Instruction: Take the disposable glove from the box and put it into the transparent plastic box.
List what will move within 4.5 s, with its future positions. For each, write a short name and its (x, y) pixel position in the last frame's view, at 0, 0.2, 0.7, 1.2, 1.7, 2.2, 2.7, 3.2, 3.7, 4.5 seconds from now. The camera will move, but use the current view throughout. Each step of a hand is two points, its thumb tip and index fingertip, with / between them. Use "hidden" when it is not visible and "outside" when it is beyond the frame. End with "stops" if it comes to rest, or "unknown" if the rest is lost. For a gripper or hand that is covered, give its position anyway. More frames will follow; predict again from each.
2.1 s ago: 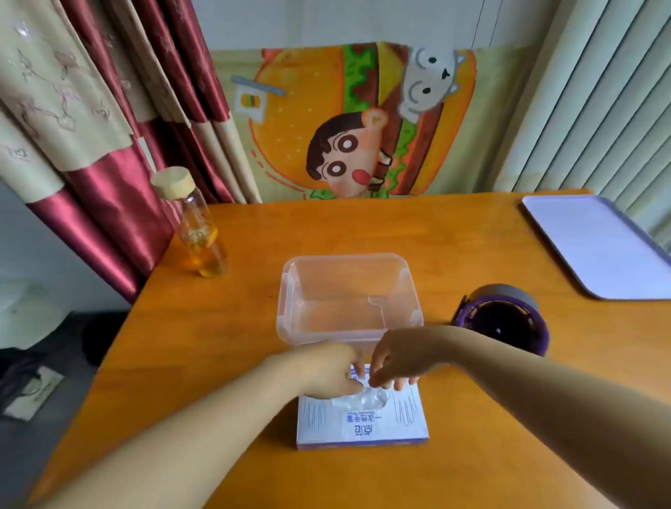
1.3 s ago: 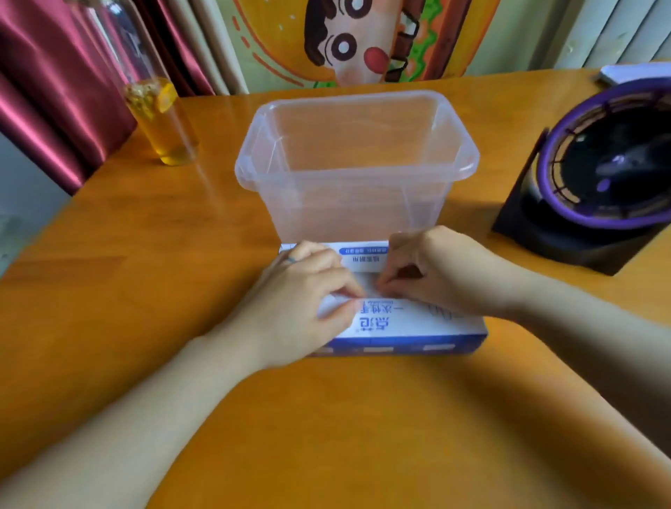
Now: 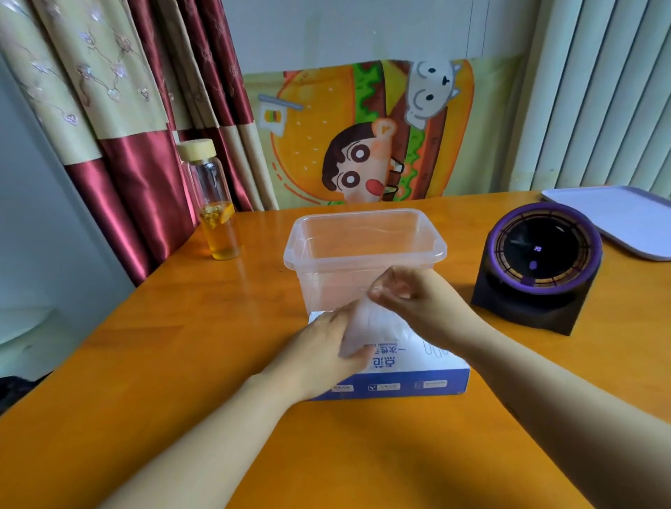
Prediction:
clear disposable glove: (374, 325) (376, 319) (373, 309) (399, 267) (367, 234) (323, 222) (351, 248) (378, 251) (363, 283) (352, 278)
left hand: (375, 341)/(375, 304) (378, 341)/(378, 292) (381, 340)/(349, 264) (380, 347)/(352, 267) (351, 201)/(359, 179) (301, 179)/(292, 159) (314, 208)/(312, 187) (355, 258)/(359, 260) (348, 292)/(347, 282) (343, 242)/(359, 234)
right hand: (367, 288)/(368, 296) (365, 283)/(375, 273) (361, 273)/(364, 285) (416, 208)/(410, 215) (354, 164)/(318, 176) (362, 158)/(377, 123) (397, 222)/(385, 193) (397, 241)/(389, 214) (387, 288)/(381, 268) (377, 259)/(366, 259)

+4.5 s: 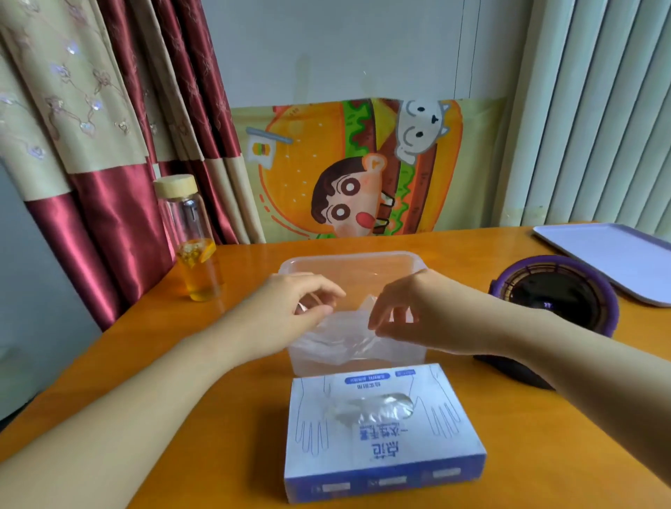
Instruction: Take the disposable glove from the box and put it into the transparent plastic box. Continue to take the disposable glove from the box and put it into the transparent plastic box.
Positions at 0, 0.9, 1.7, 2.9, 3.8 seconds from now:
clear disposable glove: hidden (373, 415) (389, 404) (365, 338) (326, 336)
left hand: (333, 303)/(352, 293) (365, 473)/(366, 423) (367, 474)/(357, 375) (350, 357)/(357, 338) (313, 331)/(326, 340)
right hand: (372, 325)/(360, 324) (370, 404)/(365, 406) (371, 384)/(367, 378) (389, 280)/(390, 293) (371, 325)/(376, 345)

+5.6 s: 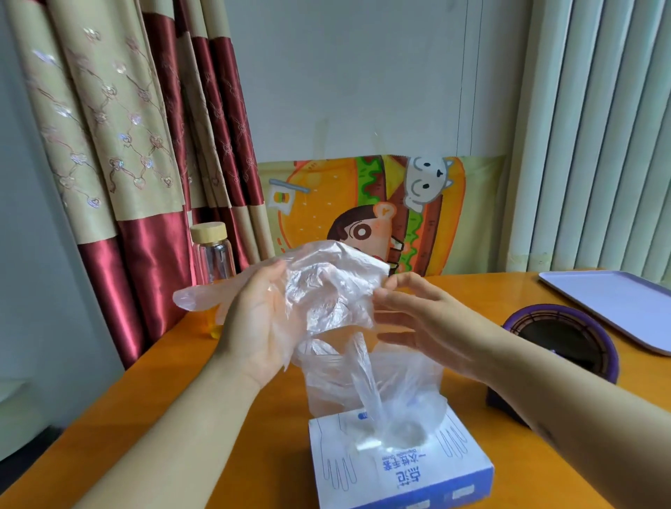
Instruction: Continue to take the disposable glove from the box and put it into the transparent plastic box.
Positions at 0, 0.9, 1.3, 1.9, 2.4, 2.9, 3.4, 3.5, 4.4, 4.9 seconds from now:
clear disposable glove: (320, 292) (341, 294) (369, 321) (369, 339) (364, 347) stops
clear disposable glove: (393, 409) (393, 409) (393, 409) (393, 409) (390, 390) (389, 396) (364, 288) (353, 279) (360, 248) (379, 292)
left hand: (289, 249)/(301, 247) (251, 272)/(241, 256) (336, 340)/(363, 328) (341, 362)/(335, 366) (383, 308)/(379, 316) (370, 360)/(370, 366) (306, 233)/(318, 243) (293, 238)/(308, 246) (309, 252)/(326, 246) (372, 253)/(357, 241)
right hand: (370, 297)/(377, 299) (390, 318)/(375, 288) (401, 349)/(387, 316) (402, 353)/(389, 344) (380, 328)/(387, 336) (406, 412)/(391, 374) (392, 276)/(388, 280) (393, 256)/(384, 264) (349, 250)/(363, 262) (345, 243)/(352, 264)

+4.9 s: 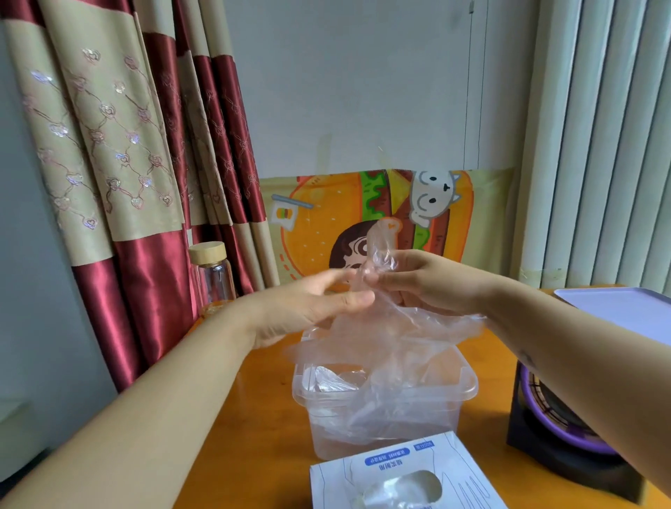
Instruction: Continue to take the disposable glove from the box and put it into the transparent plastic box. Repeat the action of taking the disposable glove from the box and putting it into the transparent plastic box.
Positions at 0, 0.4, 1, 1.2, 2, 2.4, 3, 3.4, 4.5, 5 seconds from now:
blue and white glove box: (404, 483) (404, 483) (404, 483) (404, 483) (404, 483) (404, 483) (404, 483) outside stops
clear disposable glove: (388, 331) (384, 323) (352, 308) (355, 326) (373, 372) (376, 388) (373, 394) (373, 394) hidden hidden
clear disposable glove: hidden hidden hidden hidden hidden hidden hidden (382, 490) (387, 400) (366, 414)
left hand: (379, 287)/(362, 268) (350, 291)/(347, 267) (312, 289)/(290, 263) (265, 283)/(248, 251) (353, 387)/(362, 381) (360, 401)/(347, 400) (382, 466)/(392, 435) outside/(372, 452) (377, 505)/(365, 422) (365, 348)/(368, 350)
right hand: (349, 277)/(358, 295) (397, 245)/(368, 273) (395, 281)/(378, 240) (406, 322)/(385, 290) (396, 392)/(399, 378) (400, 385)/(392, 377) (411, 492)/(383, 485) (394, 489)/(388, 491) (394, 334)/(401, 361) (380, 361)/(374, 386)

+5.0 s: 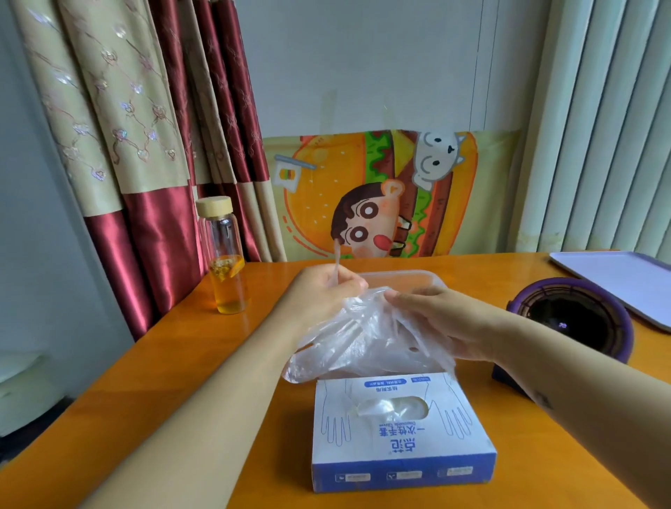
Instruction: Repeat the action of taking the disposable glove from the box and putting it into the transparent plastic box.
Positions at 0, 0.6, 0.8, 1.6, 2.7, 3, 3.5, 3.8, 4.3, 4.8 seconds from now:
clear disposable glove: (367, 338) (366, 313) (359, 312) (370, 304) (374, 326) stops
clear disposable glove: hidden hidden hidden hidden hidden hidden (370, 403) (369, 404) (384, 406) (399, 305)
left hand: (367, 282)/(370, 285) (341, 273)/(342, 276) (343, 273)/(339, 278) (370, 314)/(370, 304) (367, 297)/(372, 297) (350, 289)/(359, 286) (368, 439)/(378, 383) (367, 438)/(375, 379) (370, 436)/(380, 382) (373, 432)/(381, 371)
right hand: (381, 293)/(375, 317) (410, 323)/(410, 296) (403, 302)/(396, 298) (393, 309)/(384, 278) (385, 303)/(375, 294) (396, 395)/(376, 392) (381, 408)/(372, 407) (376, 400)/(370, 400) (381, 412)/(383, 394) (413, 235)/(411, 246)

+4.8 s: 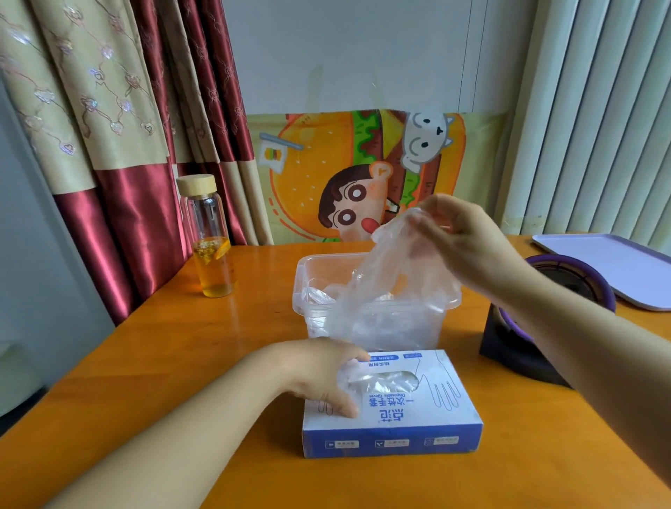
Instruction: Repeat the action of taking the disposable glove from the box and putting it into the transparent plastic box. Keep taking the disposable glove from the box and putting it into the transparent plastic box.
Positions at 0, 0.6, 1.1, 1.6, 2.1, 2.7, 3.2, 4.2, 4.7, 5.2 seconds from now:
clear disposable glove: (393, 281) (346, 256) (355, 236) (361, 258) (382, 296) (376, 307) (371, 302) (371, 302) (371, 302) hidden
clear disposable glove: hidden hidden hidden hidden hidden hidden hidden (370, 385) (378, 371) (390, 289)
left hand: (365, 408)/(373, 349) (336, 231)/(350, 231) (323, 207)/(338, 209) (266, 240)/(261, 230) (362, 311)/(364, 309) (357, 313)/(354, 312) (368, 345)/(379, 339) (371, 410)/(368, 355) (373, 406)/(368, 355) (371, 373)/(374, 335)
right hand: (407, 209)/(405, 221) (377, 240)/(381, 217) (377, 212)/(404, 174) (412, 266)/(397, 222) (415, 295)/(392, 271) (402, 330)/(394, 313) (393, 371)/(372, 371) (369, 377)/(368, 365) (367, 327)/(370, 325) (411, 183)/(418, 210)

